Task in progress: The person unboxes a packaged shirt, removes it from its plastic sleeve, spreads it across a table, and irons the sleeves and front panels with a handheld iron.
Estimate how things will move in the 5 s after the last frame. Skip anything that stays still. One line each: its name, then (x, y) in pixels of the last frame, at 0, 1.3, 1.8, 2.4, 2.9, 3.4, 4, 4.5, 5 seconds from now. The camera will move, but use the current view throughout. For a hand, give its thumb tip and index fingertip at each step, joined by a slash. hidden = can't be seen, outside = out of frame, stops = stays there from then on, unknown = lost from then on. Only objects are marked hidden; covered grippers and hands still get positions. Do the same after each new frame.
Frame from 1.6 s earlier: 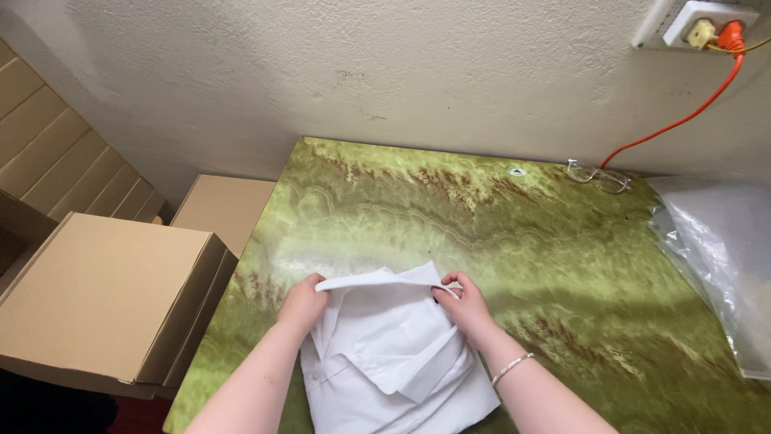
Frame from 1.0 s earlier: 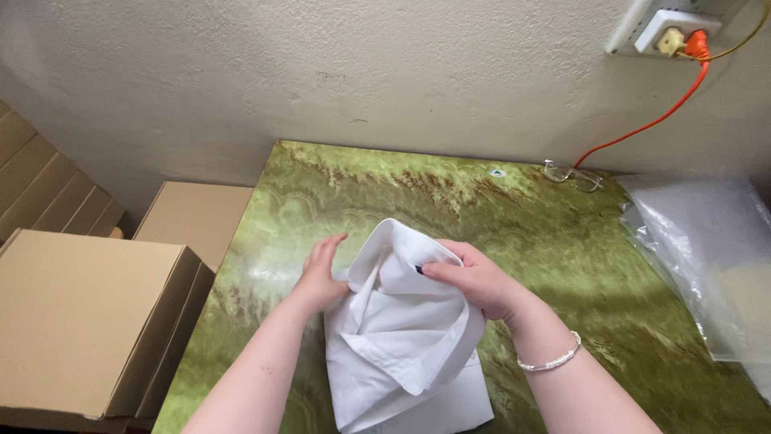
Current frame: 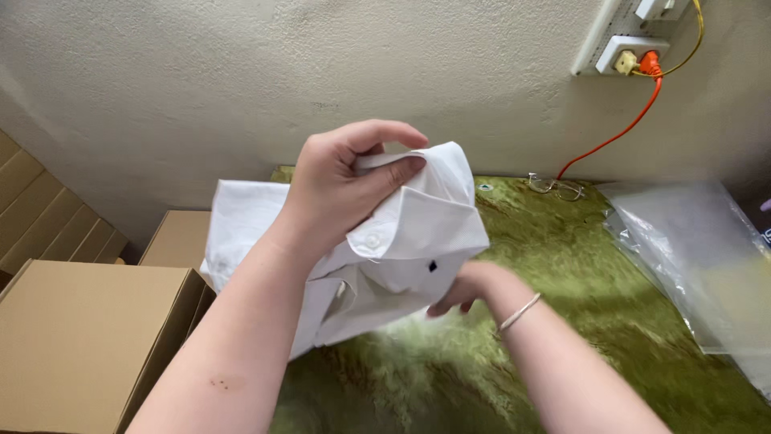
white long-sleeved shirt: (373, 265) (382, 218) (376, 309) (412, 322) (456, 315) (473, 321) (470, 327) (469, 335) (479, 375)
left hand: (420, 165)/(422, 147) (289, 70)/(277, 41) (343, 304)/(328, 284) (321, 339)/(321, 318) (302, 315)/(302, 329) (205, 300)/(210, 288) (328, 345)/(327, 341) outside/(325, 421) outside

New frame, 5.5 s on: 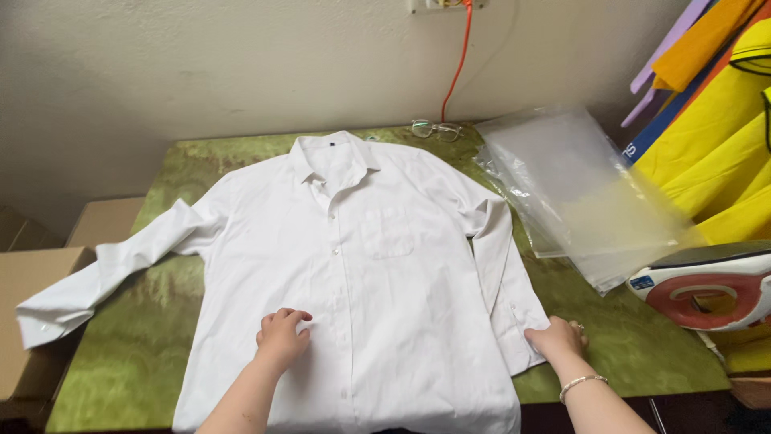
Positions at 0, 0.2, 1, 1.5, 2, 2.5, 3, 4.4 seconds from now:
white long-sleeved shirt: (343, 289) (348, 296) (349, 266) (365, 258) (365, 239) (345, 247) (341, 268) (355, 271)
left hand: (301, 330)/(310, 321) (338, 273)/(346, 267) (454, 284)/(469, 249) (426, 232)/(424, 233) (445, 238)/(429, 206) (439, 221)/(422, 194) (307, 234)/(303, 210) outside/(11, 315)
right hand: (527, 332)/(541, 330) (571, 321)/(573, 316) (688, 336)/(665, 322) (692, 223)/(674, 190) (752, 188)/(714, 166) (570, 226)/(564, 207) (399, 238)/(399, 214) (321, 282)/(307, 242)

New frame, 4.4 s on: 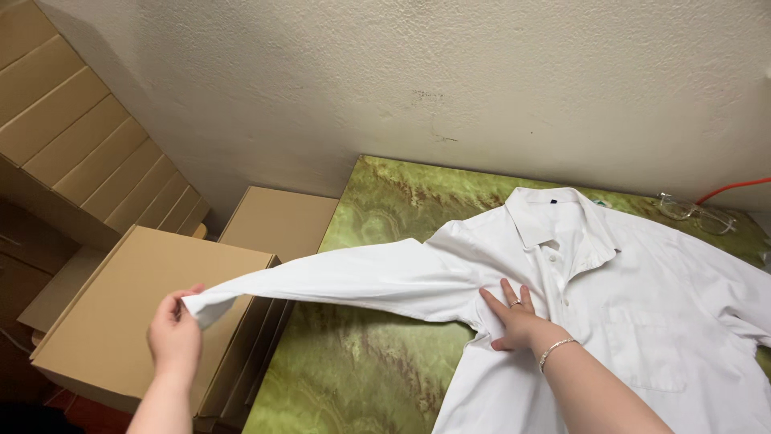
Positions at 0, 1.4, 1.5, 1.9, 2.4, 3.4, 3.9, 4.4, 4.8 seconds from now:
white long-sleeved shirt: (590, 368) (566, 353) (574, 353) (562, 351) (564, 354) (628, 322) stops
left hand: (187, 305)/(199, 298) (193, 339)/(155, 354) (198, 337)/(176, 341) (138, 318)/(122, 312) (259, 340)/(255, 318) (502, 360)/(501, 326) outside outside outside
right hand: (498, 347)/(484, 291) (449, 343)/(443, 290) (449, 341)/(444, 287) (455, 345)/(438, 289) (454, 329)/(439, 294) (676, 405)/(665, 379) outside outside outside

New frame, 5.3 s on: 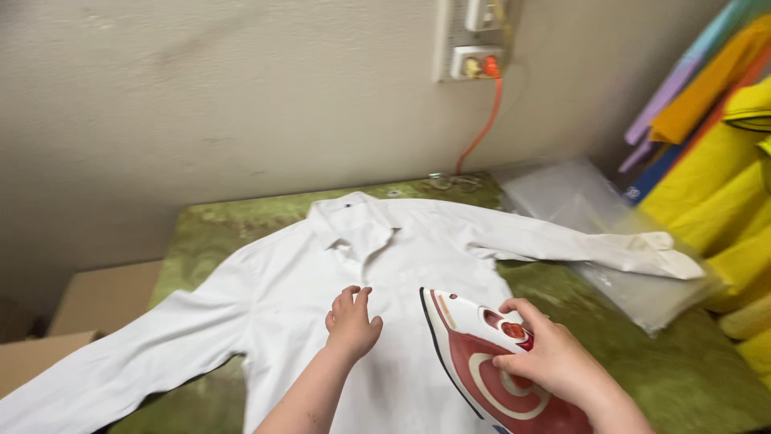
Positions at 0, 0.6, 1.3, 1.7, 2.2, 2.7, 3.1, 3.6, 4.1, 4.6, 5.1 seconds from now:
white long-sleeved shirt: (385, 350) (373, 330) (471, 288) (478, 305) (448, 315) (441, 329) (439, 333) (434, 320) (435, 334) (436, 331) (392, 351)
red and white iron: (494, 362) (338, 366) (507, 347) (403, 341) (277, 385) (294, 381) (212, 409) (306, 370) (218, 417) (321, 365) (262, 383)
left hand: (372, 321)/(369, 293) (269, 380)/(256, 346) (408, 365)/(407, 338) (259, 374)/(235, 352) (205, 417)/(196, 390) (183, 413)/(137, 405) (160, 418)/(168, 419) (166, 424)/outside (166, 422)/outside (142, 413)/(142, 420) (113, 396)/(93, 376)
right hand: (500, 364)/(498, 320) (317, 353)/(329, 331) (499, 327)/(504, 298) (394, 333)/(394, 292) (260, 383)/(275, 354) (275, 356)/(297, 332) (190, 401)/(205, 359) (290, 348)/(309, 315) (200, 406)/(214, 363) (308, 342)/(328, 312) (244, 364)/(265, 328)

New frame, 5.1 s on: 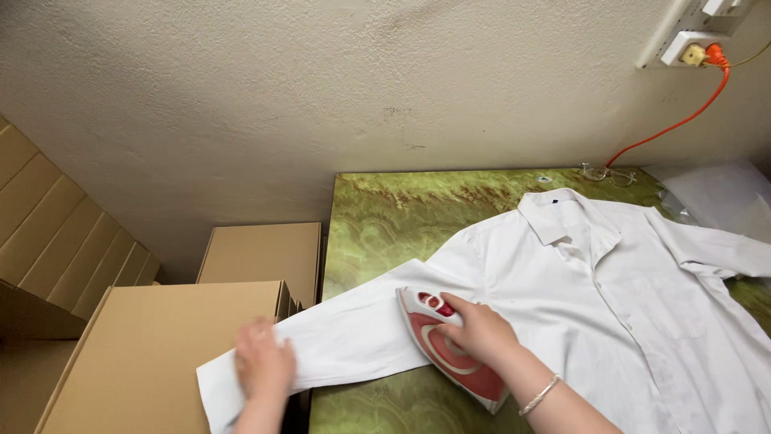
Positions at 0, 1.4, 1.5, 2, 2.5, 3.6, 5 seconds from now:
red and white iron: (448, 346) (489, 302) (513, 297) (487, 325) (526, 325) (523, 263) (499, 245)
left hand: (287, 341)/(269, 320) (382, 366)/(361, 321) (383, 369)/(359, 323) (349, 373)/(330, 325) (423, 346)/(399, 302) (433, 298)/(403, 273) (484, 220)/(479, 207)
right hand: (438, 327)/(443, 296) (482, 275)/(492, 256) (510, 269)/(523, 252) (482, 303)/(486, 278) (523, 299)/(530, 279) (527, 245)/(519, 223) (522, 245)/(497, 226)

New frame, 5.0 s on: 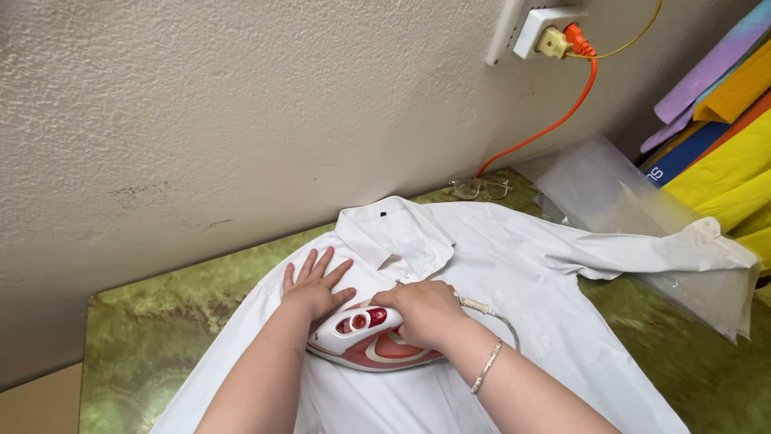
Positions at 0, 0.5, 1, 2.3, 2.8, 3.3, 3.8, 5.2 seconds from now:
white long-sleeved shirt: (464, 344) (464, 344) (485, 385) (484, 396) (478, 389) stops
red and white iron: (379, 338) (422, 413) (419, 416) (447, 412) (442, 421) outside outside outside
left hand: (357, 288)/(349, 263) (353, 296)/(345, 265) outside outside outside outside/(311, 383) (336, 405)/(334, 370) outside
right hand: (408, 329)/(371, 305) outside/(417, 418) (428, 406)/(413, 390) (466, 383)/(416, 368) (448, 406)/(413, 377) outside/(398, 426) outside outside

